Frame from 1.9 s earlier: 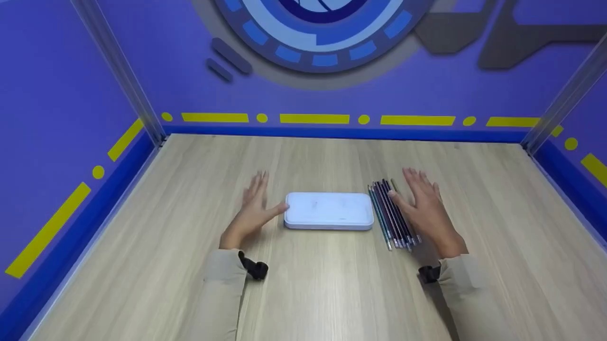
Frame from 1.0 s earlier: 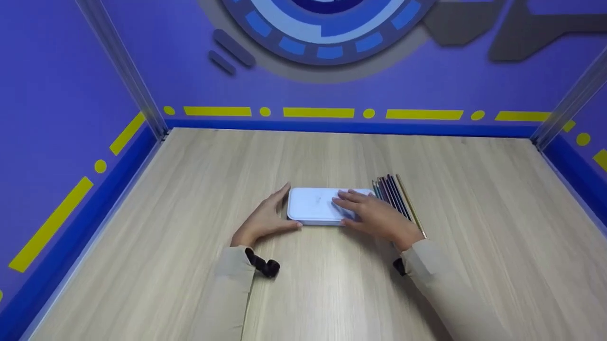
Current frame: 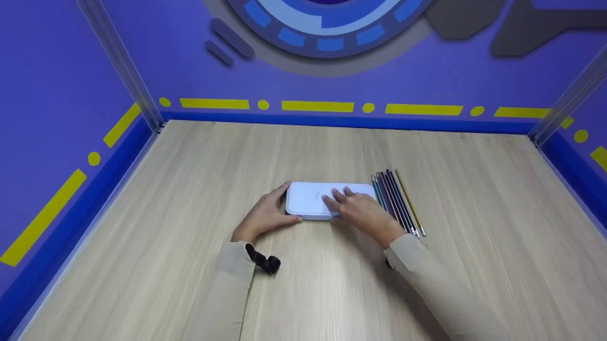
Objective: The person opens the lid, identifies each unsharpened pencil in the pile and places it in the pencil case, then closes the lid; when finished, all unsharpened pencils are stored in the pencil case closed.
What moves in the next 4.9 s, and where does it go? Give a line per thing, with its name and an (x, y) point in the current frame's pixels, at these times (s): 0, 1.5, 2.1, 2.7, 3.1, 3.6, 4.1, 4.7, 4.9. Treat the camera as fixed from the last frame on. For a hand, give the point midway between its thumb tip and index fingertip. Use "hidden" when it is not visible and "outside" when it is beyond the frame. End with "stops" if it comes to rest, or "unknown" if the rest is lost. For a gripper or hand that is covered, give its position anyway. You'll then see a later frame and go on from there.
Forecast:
pale blue hinged pencil case: (330, 201) (330, 200) (331, 200) (332, 197) (332, 194) (331, 189) stops
right hand: (332, 211) (340, 204) (357, 195) (370, 180) (371, 173) (371, 160) (377, 150) (374, 150) (372, 154)

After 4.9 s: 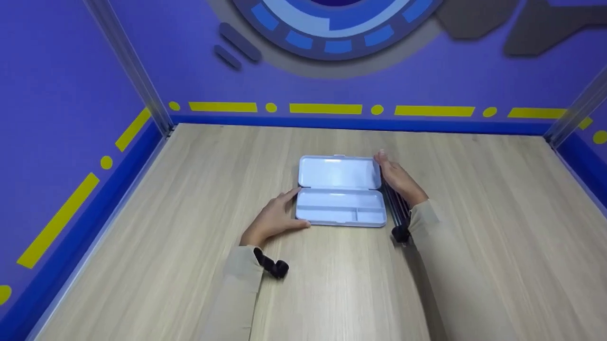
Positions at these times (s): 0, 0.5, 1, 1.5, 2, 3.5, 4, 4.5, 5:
yellow pencil: (423, 211) (423, 211) (423, 211) (423, 211) (423, 211) (422, 204) (416, 193) (395, 180) (364, 184)
right hand: (380, 157) (380, 156) (386, 165) (407, 182) (421, 197) (424, 210) (420, 199) (402, 190) (375, 192)

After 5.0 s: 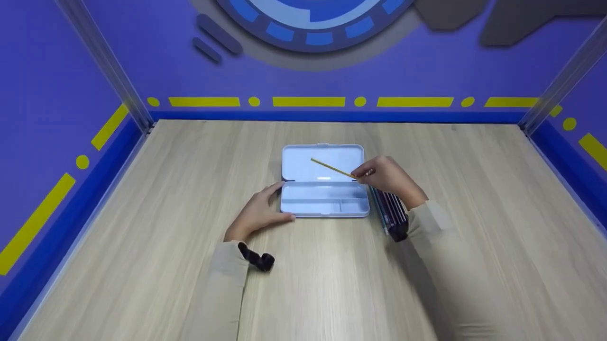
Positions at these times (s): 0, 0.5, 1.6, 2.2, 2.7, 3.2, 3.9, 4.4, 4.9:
yellow pencil: (348, 175) (333, 182) (323, 198) stops
right hand: (360, 182) (345, 190) (341, 193) (371, 188) (392, 190) (400, 196) stops

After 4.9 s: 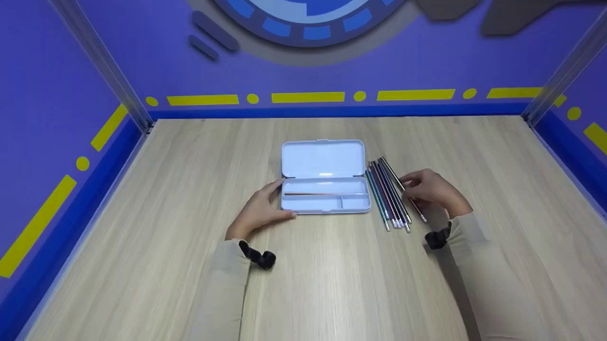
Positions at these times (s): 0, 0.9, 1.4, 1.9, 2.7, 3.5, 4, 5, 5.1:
black pencil: (404, 189) (384, 168) (364, 166) (341, 169) (327, 182) stops
right hand: (404, 192) (389, 174) (370, 170) (348, 175) (334, 186) (335, 189) (348, 185) (387, 181) (391, 182)

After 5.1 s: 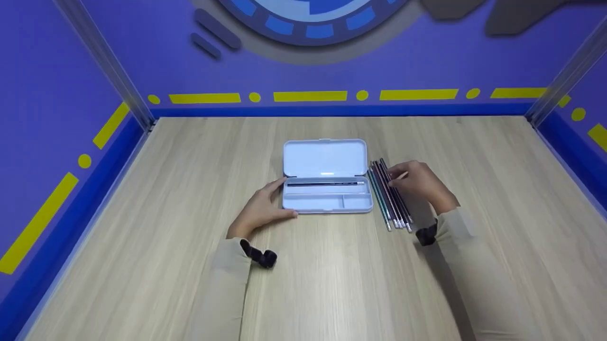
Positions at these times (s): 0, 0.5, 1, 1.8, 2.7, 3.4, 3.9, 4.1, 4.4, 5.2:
dark purple pencil: (396, 191) (396, 191) (398, 190) (401, 189) (394, 175) (371, 167) (349, 172) (338, 175) (330, 180) (326, 191)
right hand: (392, 182) (400, 190) (401, 193) (403, 194) (398, 182) (377, 175) (357, 178) (348, 182) (341, 185) (347, 184)

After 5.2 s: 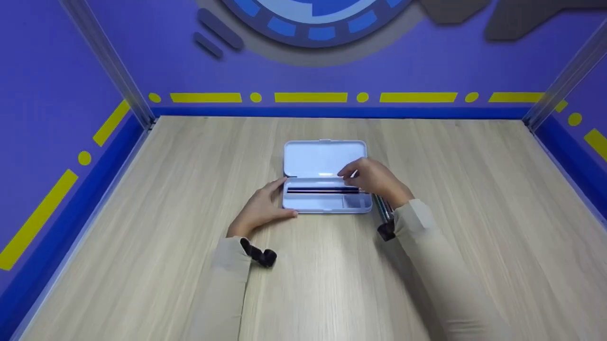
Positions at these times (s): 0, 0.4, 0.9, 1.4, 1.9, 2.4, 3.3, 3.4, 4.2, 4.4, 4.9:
gray and black striped pencil: (393, 198) (393, 198) (393, 198) (393, 198) (395, 198) (401, 196) (392, 178) (389, 175) (354, 168) (344, 168) (333, 172)
right hand: (347, 184) (362, 183) (383, 184) (394, 191) (396, 197) (400, 198) (395, 181) (391, 178) (358, 173) (348, 174) (337, 176)

